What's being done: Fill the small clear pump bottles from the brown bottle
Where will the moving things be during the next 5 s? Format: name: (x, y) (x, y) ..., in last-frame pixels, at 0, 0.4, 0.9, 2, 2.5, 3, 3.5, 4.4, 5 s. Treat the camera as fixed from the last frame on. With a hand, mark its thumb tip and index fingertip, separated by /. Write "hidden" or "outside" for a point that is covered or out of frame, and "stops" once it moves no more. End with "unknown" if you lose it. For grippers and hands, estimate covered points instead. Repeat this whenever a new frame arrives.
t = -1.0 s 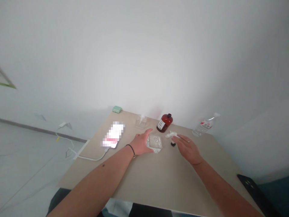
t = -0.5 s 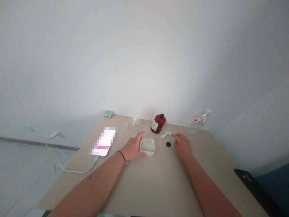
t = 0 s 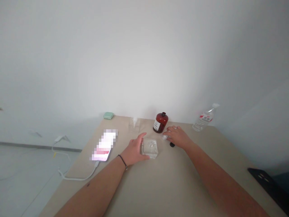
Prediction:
white pump head: (165, 137) (170, 128) (154, 136) (152, 141) (152, 141) (151, 142) (152, 142) (152, 144) (151, 144)
left hand: (149, 158)/(146, 134) (149, 158)/(146, 133) (149, 158)/(146, 133) (154, 155)/(153, 135) (155, 155)/(156, 136) (152, 154)/(156, 136) (153, 155)/(156, 135) (156, 158)/(157, 140) (156, 157)/(157, 140)
right hand: (168, 137)/(164, 135) (166, 132)/(165, 128) (153, 139)/(153, 136) (151, 145)/(149, 140) (150, 145)/(150, 142) (149, 145)/(152, 143) (150, 146)/(151, 143) (154, 143)/(150, 140) (152, 145)/(150, 140)

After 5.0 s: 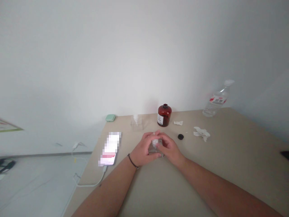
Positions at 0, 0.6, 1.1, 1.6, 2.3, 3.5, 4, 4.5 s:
right hand: (155, 144)/(153, 138) (156, 144)/(155, 139) (157, 144)/(155, 140) (157, 143)/(158, 143) (156, 144)/(154, 139) stops

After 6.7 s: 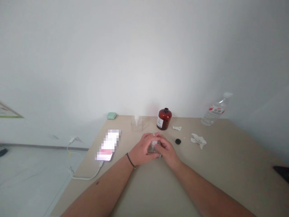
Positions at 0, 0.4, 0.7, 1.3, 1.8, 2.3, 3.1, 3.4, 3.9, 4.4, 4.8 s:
large crumpled white tissue: (199, 140) (199, 140) (199, 140) (199, 140) (199, 140) (196, 139) (157, 154) (156, 158) hidden hidden hidden
left hand: (159, 155)/(160, 139) (158, 154)/(160, 139) (160, 155)/(161, 140) (160, 156)/(160, 139) (156, 160)/(149, 129) (153, 159)/(147, 130) (154, 158)/(152, 139) (151, 159)/(152, 134) (157, 159)/(151, 139) (154, 162)/(150, 139) (151, 160)/(150, 133)
right hand: (154, 143)/(151, 140) (153, 143)/(152, 140) (154, 145)/(150, 139) (151, 144)/(152, 141) (158, 144)/(157, 137) (196, 135)/(197, 135) (156, 147)/(152, 138) (151, 150)/(149, 139) (153, 149)/(150, 139) (155, 147)/(149, 140) (154, 150)/(149, 141)

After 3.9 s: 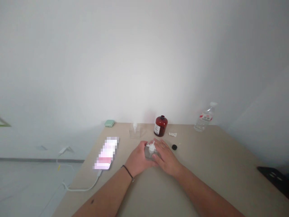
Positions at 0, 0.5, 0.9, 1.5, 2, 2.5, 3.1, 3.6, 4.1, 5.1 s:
clear square bottle: (150, 153) (150, 155) (150, 156) (149, 156) (150, 155) (151, 154) (149, 149) (154, 153) (150, 147) (157, 154)
white pump head: (152, 147) (152, 149) (152, 149) (151, 149) (152, 148) (152, 148) (150, 142) (154, 145) (147, 140) (157, 146)
large crumpled white tissue: hidden hidden hidden hidden hidden (159, 154) (157, 148) (158, 140) (159, 147) (161, 139)
left hand: (155, 165)/(149, 145) (153, 168)/(148, 145) (150, 166)/(148, 140) (151, 165)/(148, 139) (153, 166)/(148, 140) (154, 166)/(148, 144) (150, 157)/(144, 136) (156, 159)/(152, 142) (153, 153)/(148, 138) (164, 162)/(153, 144)
right hand: (152, 155)/(149, 145) (153, 153)/(148, 146) (153, 156)/(148, 147) (153, 157)/(148, 145) (150, 159)/(148, 145) (150, 159)/(148, 145) (149, 156)/(152, 139) (160, 139)/(154, 140) (162, 142)/(154, 142) (163, 141)/(156, 138)

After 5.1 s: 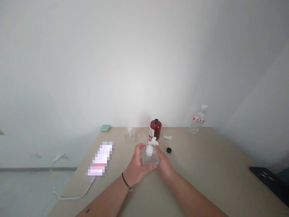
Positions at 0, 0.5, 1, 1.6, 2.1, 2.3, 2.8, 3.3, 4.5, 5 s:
clear square bottle: (149, 157) (147, 151) (148, 156) (148, 149) (150, 157) (146, 155) (145, 149) (147, 156) hidden (141, 152)
white pump head: (149, 149) (143, 140) (147, 147) (145, 138) (150, 148) (145, 146) (140, 139) (146, 146) hidden (143, 145)
large crumpled white tissue: (154, 142) (156, 146) (154, 145) (158, 147) (157, 144) (154, 144) (154, 150) (155, 146) hidden (178, 139)
left hand: (155, 165)/(146, 147) (145, 151)/(140, 139) (152, 164)/(146, 147) (142, 147)/(140, 138) (154, 165)/(146, 145) (149, 162)/(143, 143) (142, 151)/(140, 138) (151, 164)/(146, 145) unknown
right hand: (156, 144)/(149, 141) (157, 146)/(151, 143) (156, 146)/(149, 143) (159, 147)/(152, 143) (157, 146)/(151, 142) (154, 147)/(147, 145) (156, 149)/(150, 143) (153, 147)/(148, 145) (179, 134)/(178, 144) (173, 138)/(172, 134)

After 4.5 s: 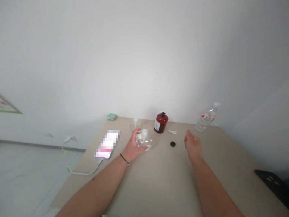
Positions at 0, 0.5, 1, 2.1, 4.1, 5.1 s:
clear square bottle: hidden (147, 143) (148, 150) stops
white pump head: hidden (149, 137) (149, 143) (150, 144) (152, 143) (147, 141)
right hand: (186, 130)/(184, 139) (179, 133)/(179, 130) (144, 144)/(148, 141) (146, 148)/(143, 136) (154, 145)/(150, 140) (145, 145)/(143, 142)

